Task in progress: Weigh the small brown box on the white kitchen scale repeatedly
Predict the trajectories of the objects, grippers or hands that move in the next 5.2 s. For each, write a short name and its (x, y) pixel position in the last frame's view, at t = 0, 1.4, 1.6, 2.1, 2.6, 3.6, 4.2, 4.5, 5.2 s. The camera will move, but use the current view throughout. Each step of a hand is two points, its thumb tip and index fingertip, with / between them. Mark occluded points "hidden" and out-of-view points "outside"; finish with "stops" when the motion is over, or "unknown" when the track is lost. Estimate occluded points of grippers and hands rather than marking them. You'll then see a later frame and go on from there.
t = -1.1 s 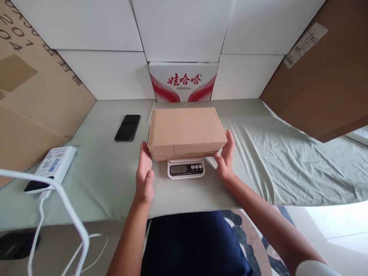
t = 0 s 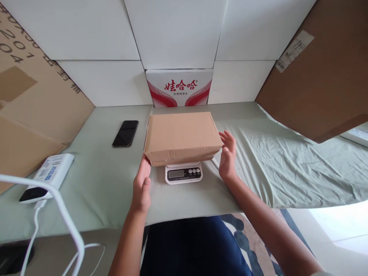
small brown cardboard box: (182, 138) (182, 138) (182, 138) (177, 116) (178, 115) (182, 137) (182, 137) (182, 137) (181, 117)
left hand: (147, 176)/(146, 153) (127, 127)/(127, 120) (123, 127)/(127, 122) (152, 128)/(157, 124) (156, 128)/(158, 122) (154, 172)/(149, 151) (151, 173)/(144, 151) (150, 173)/(146, 153) (152, 126)/(156, 128)
right hand: (224, 147)/(224, 132) (203, 121)/(213, 109) (205, 120)/(213, 110) (199, 122)/(199, 110) (198, 122)/(199, 110) (208, 159)/(216, 135) (216, 154)/(222, 132) (211, 154)/(216, 131) (199, 122)/(204, 108)

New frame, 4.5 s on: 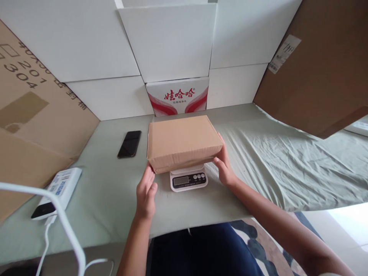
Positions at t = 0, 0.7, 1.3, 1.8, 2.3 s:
small brown cardboard box: (184, 143) (181, 124) (181, 123) (181, 123) (180, 120)
left hand: (155, 182)/(150, 162) (154, 135)/(158, 136) (154, 135)/(159, 132) (154, 135)/(157, 131) (161, 136)/(161, 129)
right hand: (214, 158)/(217, 135) (199, 128)/(202, 114) (200, 129)/(204, 114) (201, 129)/(207, 114) (199, 132)/(207, 112)

